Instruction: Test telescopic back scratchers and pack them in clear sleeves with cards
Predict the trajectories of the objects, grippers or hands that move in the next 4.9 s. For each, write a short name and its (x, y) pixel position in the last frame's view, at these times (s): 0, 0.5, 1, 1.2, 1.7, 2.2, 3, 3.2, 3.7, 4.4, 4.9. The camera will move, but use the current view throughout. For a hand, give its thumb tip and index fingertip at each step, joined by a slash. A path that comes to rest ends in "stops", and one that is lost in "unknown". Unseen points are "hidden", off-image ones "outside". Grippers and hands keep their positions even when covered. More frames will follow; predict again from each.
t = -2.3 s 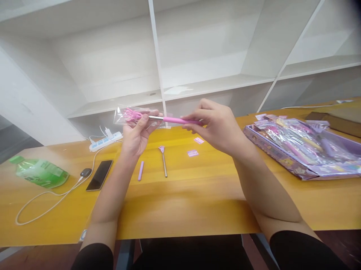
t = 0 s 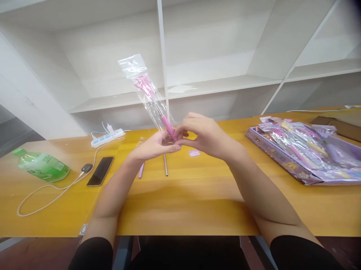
pink telescopic back scratcher: (159, 110) (151, 114) (153, 118) (156, 120) (165, 147) (166, 151) (164, 159) (162, 156) (169, 158) (161, 156) (161, 158)
clear plastic sleeve: (148, 97) (144, 105) (145, 109) (147, 109) (162, 138) (165, 146) (163, 152) (163, 150) (170, 153) (161, 148) (161, 150)
small pink card: (202, 140) (202, 140) (202, 140) (202, 140) (202, 140) (202, 140) (202, 140) (201, 140) (199, 140) (198, 140) (190, 125)
left hand: (183, 150)/(184, 139) (175, 143)/(179, 128) (179, 144)/(176, 142) (178, 149)/(175, 146) (154, 114)/(149, 111) (159, 118)/(155, 120) (164, 117)/(152, 137) (169, 120)/(156, 139) (178, 131)/(170, 132) (159, 120)/(157, 122) (159, 122)/(158, 121)
right hand: (175, 140)/(179, 141) (171, 139)/(188, 142) (174, 140)/(184, 149) (175, 146)/(184, 153) (177, 178)/(182, 175) (176, 180)/(181, 179) (175, 184)/(173, 175) (173, 144)/(170, 133) (176, 125)/(178, 129) (198, 145)/(200, 142) (193, 125)/(193, 129)

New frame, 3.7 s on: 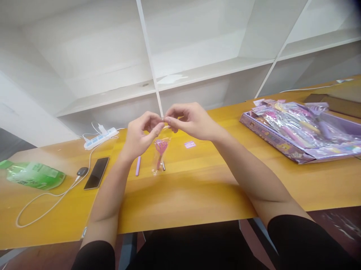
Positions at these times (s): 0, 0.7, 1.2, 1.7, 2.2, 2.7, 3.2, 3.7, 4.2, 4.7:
pink telescopic back scratcher: (160, 154) (152, 153) (151, 156) (152, 158) (153, 158) (153, 157) (153, 156) (154, 156) (153, 152) (152, 152)
clear plastic sleeve: (160, 149) (151, 145) (150, 147) (151, 150) (151, 151) (152, 150) (152, 149) stops
small pink card: (194, 131) (192, 131) (182, 117) (154, 124) (150, 134) (150, 139) (147, 134) (150, 136) (152, 129) (154, 126)
left hand: (166, 125)/(159, 126) (145, 115)/(144, 117) (145, 117)/(144, 116) (151, 122)/(152, 120) (152, 121)/(153, 118) (151, 120)/(151, 118) (147, 116)/(147, 114) (149, 118)/(149, 117) (159, 138)/(158, 133) (160, 135)/(159, 132)
right hand: (163, 119)/(167, 123) (192, 136)/(195, 133) (185, 117)/(185, 121) (164, 120)/(160, 124) (162, 127)/(155, 132) (158, 139)/(153, 133) (156, 140)/(156, 130) (155, 137)/(158, 131) (158, 126)/(154, 122) (158, 133)/(156, 129)

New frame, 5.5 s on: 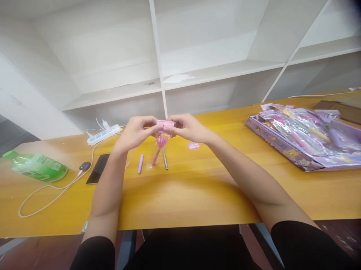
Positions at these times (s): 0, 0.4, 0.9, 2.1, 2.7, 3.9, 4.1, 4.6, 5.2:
pink telescopic back scratcher: (159, 150) (158, 150) (159, 150) (181, 114) (178, 111) (168, 108) (169, 106) (272, 73) hidden
clear plastic sleeve: (159, 146) (158, 146) (159, 146) (183, 111) (182, 102) (169, 100) (170, 98) (269, 66) hidden
small pink card: (165, 124) (164, 126) (164, 126) (203, 78) (199, 68) (170, 64) (170, 60) (252, 33) hidden
left hand: (166, 128)/(160, 132) (163, 129)/(159, 132) (162, 130)/(159, 133) (167, 151)/(168, 136) (167, 138)/(167, 126) (169, 138)/(165, 128) (168, 136)/(166, 126) (165, 130)/(165, 121) (153, 138)/(154, 137)
right hand: (161, 132)/(168, 132) (160, 131)/(167, 134) (167, 130)/(166, 134) (185, 96)/(190, 102) (180, 100)/(178, 105) (166, 139)/(166, 135) (169, 137)/(166, 133) (285, 104)/(284, 106) (306, 124)/(299, 127)

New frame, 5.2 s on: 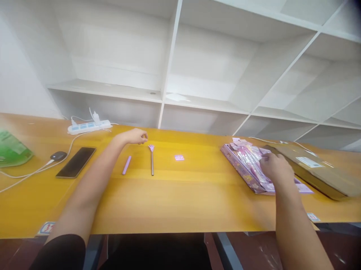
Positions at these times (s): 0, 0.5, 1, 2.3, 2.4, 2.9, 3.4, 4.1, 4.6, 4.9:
purple claw with telescopic metal shaft: (152, 159) (152, 159) (167, 127) (243, 123) (240, 123) (209, 107) (203, 117) (199, 129) (192, 134) (191, 132)
purple handle grip: (127, 165) (127, 165) (146, 137) (146, 119) (146, 118) (136, 111) (130, 119) (141, 124) (154, 130) (155, 128)
left hand: (146, 141)/(147, 141) (142, 159)/(131, 159) (150, 138)/(144, 143) (160, 121)/(165, 116) (160, 121)/(166, 117) (149, 114)/(155, 110) (144, 122)/(148, 120) (145, 113)/(152, 122) (161, 119)/(162, 130) (165, 125)/(161, 129)
right hand: (261, 158)/(257, 160) (155, 155)/(161, 158) (161, 129)/(162, 134) (219, 109)/(209, 122) (215, 110)/(208, 123) (223, 111)/(209, 93) (218, 112)/(215, 113) (206, 111)/(199, 119) (185, 118)/(181, 126) (185, 116)/(184, 123)

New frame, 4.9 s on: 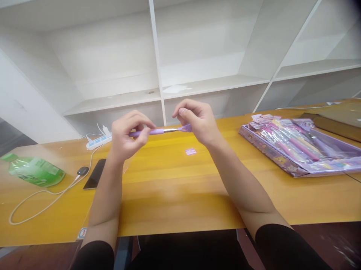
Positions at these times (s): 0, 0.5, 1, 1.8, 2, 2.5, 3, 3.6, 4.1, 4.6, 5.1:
purple claw with telescopic metal shaft: (178, 130) (170, 118) (170, 115) (201, 92) (202, 90) (202, 88) (199, 89) (200, 89) (196, 88) (178, 98) (165, 110)
purple handle grip: (147, 132) (143, 130) (144, 122) (90, 112) (81, 110) (82, 111) (80, 113) (81, 113) (101, 110) (133, 114) (133, 120)
left hand: (153, 128)/(153, 131) (151, 127)/(151, 128) (152, 121)/(151, 122) (102, 115)/(97, 112) (97, 111)/(85, 113) (96, 115)/(85, 118) (91, 119)/(86, 118) (91, 118)/(89, 118) (111, 112)/(110, 113) (142, 113)/(144, 112) (154, 118)/(153, 111)
right hand: (173, 112)/(175, 119) (172, 122)/(172, 118) (176, 114)/(176, 114) (284, 87)/(289, 73) (285, 85)/(289, 72) (294, 80)/(296, 64) (287, 77)/(283, 67) (290, 78)/(285, 68) (274, 74)/(266, 68) (213, 88)/(197, 87) (179, 109)/(161, 107)

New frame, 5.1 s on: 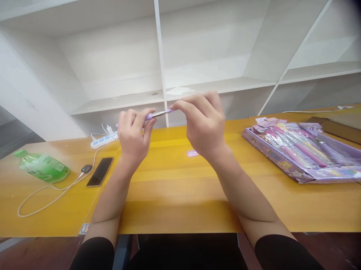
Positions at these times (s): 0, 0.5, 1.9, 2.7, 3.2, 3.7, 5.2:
purple claw with telescopic metal shaft: (167, 112) (167, 114) (165, 121) (199, 92) (201, 89) (203, 89) (199, 92)
purple handle grip: (136, 121) (129, 122) (117, 123) hidden hidden (58, 116) (69, 119)
left hand: (156, 119)/(156, 112) (156, 119)/(156, 113) (157, 124)/(154, 118) (84, 118)/(80, 113) (90, 118)/(84, 109) (90, 112)/(86, 112) (107, 115)/(108, 110)
right hand: (181, 111)/(164, 110) (178, 114)/(166, 115) (166, 122)/(168, 122) unknown

